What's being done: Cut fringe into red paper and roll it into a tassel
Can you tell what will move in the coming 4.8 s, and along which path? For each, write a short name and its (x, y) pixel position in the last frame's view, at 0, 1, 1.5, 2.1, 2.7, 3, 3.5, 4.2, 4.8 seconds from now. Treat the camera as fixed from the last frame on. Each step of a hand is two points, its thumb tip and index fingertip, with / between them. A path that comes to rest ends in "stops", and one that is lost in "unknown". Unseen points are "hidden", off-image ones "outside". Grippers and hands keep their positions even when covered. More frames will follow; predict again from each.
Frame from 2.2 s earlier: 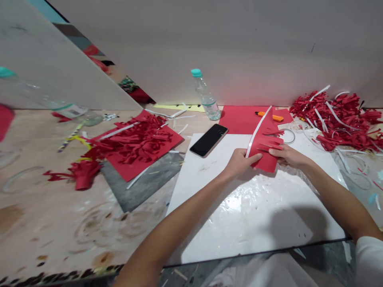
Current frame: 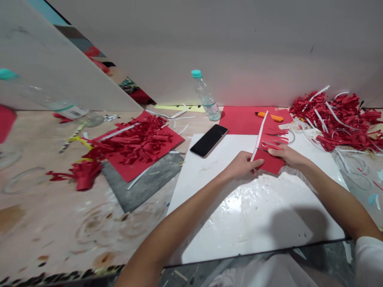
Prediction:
fringed red paper strip with white tape edge: (269, 144) (257, 136) (259, 137) (259, 139) (261, 138) (262, 139) (264, 139) (267, 142) (270, 142)
left hand: (266, 161)/(261, 168) (252, 147)/(249, 155) (253, 148)/(250, 156) (253, 149)/(250, 157) (256, 151)/(252, 159) (255, 150)/(251, 158) (258, 153)/(254, 161) (260, 155)/(256, 163) (260, 155)/(257, 164)
right hand: (267, 151)/(269, 158) (277, 146)/(274, 154) (276, 148)/(283, 155) (275, 149)/(283, 155) (272, 149)/(285, 155) (273, 149)/(285, 155) (270, 150)/(285, 157) (269, 150)/(278, 155) (269, 150)/(270, 152)

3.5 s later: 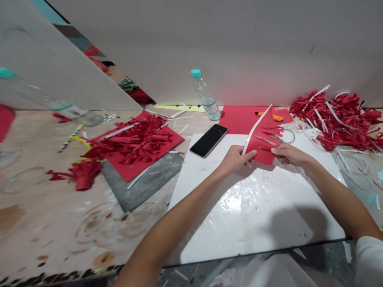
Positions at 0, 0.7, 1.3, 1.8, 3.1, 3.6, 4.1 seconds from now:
fringed red paper strip with white tape edge: (264, 139) (267, 142) (270, 141) (269, 141) (272, 145) (279, 143) (288, 142)
small scissors: (269, 150) (268, 150) (268, 150) (267, 152) (269, 152) (281, 152) (292, 147)
left hand: (257, 152)/(254, 161) (260, 154)/(256, 163) (260, 155)/(257, 164) (260, 157)/(258, 165) (262, 159)/(260, 166) (251, 133)/(251, 128) unknown
right hand: (270, 149)/(284, 157) (269, 150)/(278, 155) (268, 150)/(269, 152) (268, 151)/(269, 157) (266, 152)/(264, 155) (281, 150)/(276, 154) (292, 146)/(291, 150)

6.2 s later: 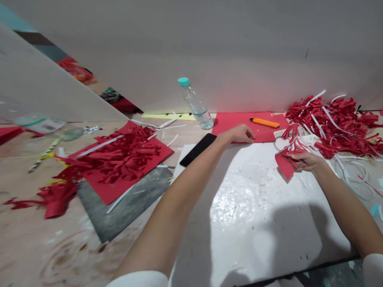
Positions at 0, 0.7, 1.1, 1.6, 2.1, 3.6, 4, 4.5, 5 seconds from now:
fringed red paper strip with white tape edge: (288, 151) (280, 152) (275, 151) (261, 140) (269, 144) (296, 131) stops
small scissors: (290, 158) (279, 160) (277, 159) (283, 161) (279, 150) (290, 147) stops
left hand: (252, 142)/(254, 140) (264, 161)/(263, 163) (257, 156)/(254, 161) (245, 148)/(238, 148) (258, 161)/(252, 160) (257, 141)/(259, 141) (271, 141)/(273, 142) stops
right hand: (290, 157)/(294, 161) (278, 158)/(285, 164) (277, 157)/(281, 164) (291, 163)/(285, 167) (270, 156)/(273, 155) (289, 142)/(297, 150) stops

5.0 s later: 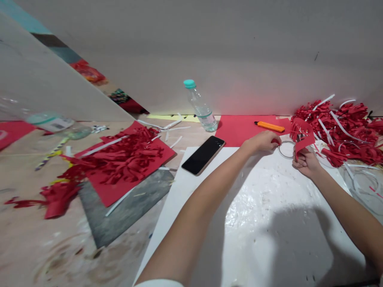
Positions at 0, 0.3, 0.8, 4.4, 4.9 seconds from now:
fringed red paper strip with white tape edge: (303, 136) (305, 137) (304, 136) (310, 140) (310, 141)
small scissors: (296, 152) (296, 153) (295, 153) (298, 143) (298, 143)
large red paper sheet: (250, 128) (250, 128) (250, 128) (257, 128) (258, 127)

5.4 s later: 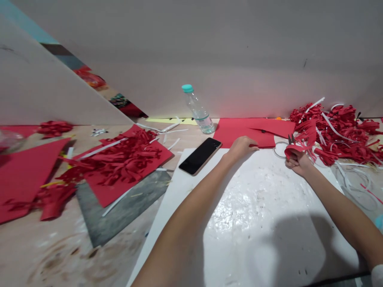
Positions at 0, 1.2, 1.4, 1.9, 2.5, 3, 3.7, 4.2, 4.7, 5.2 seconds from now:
fringed red paper strip with white tape edge: (302, 141) (268, 144) (255, 137) (254, 138) (253, 139) (255, 140) (256, 140) (258, 141) stops
small scissors: (291, 143) (262, 153) (262, 156) (260, 160) (254, 161) stops
large red paper sheet: (252, 130) (231, 138) stops
left hand: (259, 148)/(259, 146) (248, 138)/(243, 146) (237, 135)/(237, 137) (243, 137)/(238, 145) (242, 138)/(234, 148) (244, 140)/(237, 149) (246, 140)/(243, 146) (249, 142)/(246, 146) (249, 142)/(246, 149) (246, 140)/(240, 153)
right hand: (289, 148)/(297, 156) (260, 153)/(267, 155) (261, 159)/(266, 163) (256, 153)/(258, 160) (252, 159)/(254, 166) stops

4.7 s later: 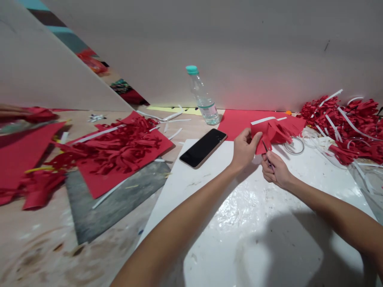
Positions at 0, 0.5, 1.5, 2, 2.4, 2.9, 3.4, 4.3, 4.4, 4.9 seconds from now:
fringed red paper strip with white tape edge: (272, 131) (272, 133) (272, 133) (274, 135) (275, 135) (278, 135) (279, 136) (279, 142) (279, 138) (272, 127)
small scissors: (267, 154) (267, 153) (269, 153) (271, 154) (272, 152) (273, 150) (273, 150) (273, 149) (274, 148) (282, 144)
left hand: (261, 132)/(256, 140) (258, 130)/(249, 144) (261, 131)/(251, 145) (264, 133)/(260, 146) (266, 134)/(264, 145) (267, 135)/(265, 145) (268, 136)/(266, 147) (265, 130)/(259, 137) (263, 131)/(258, 137) (254, 137)/(248, 141)
right hand: (265, 150)/(265, 159) (265, 150)/(265, 159) (267, 148)/(268, 163) (269, 147)/(271, 164) (270, 146)/(270, 159) (271, 144)/(271, 157) (272, 144)/(273, 160) (273, 143)/(271, 157) (273, 143)/(273, 157) (271, 145)/(274, 147)

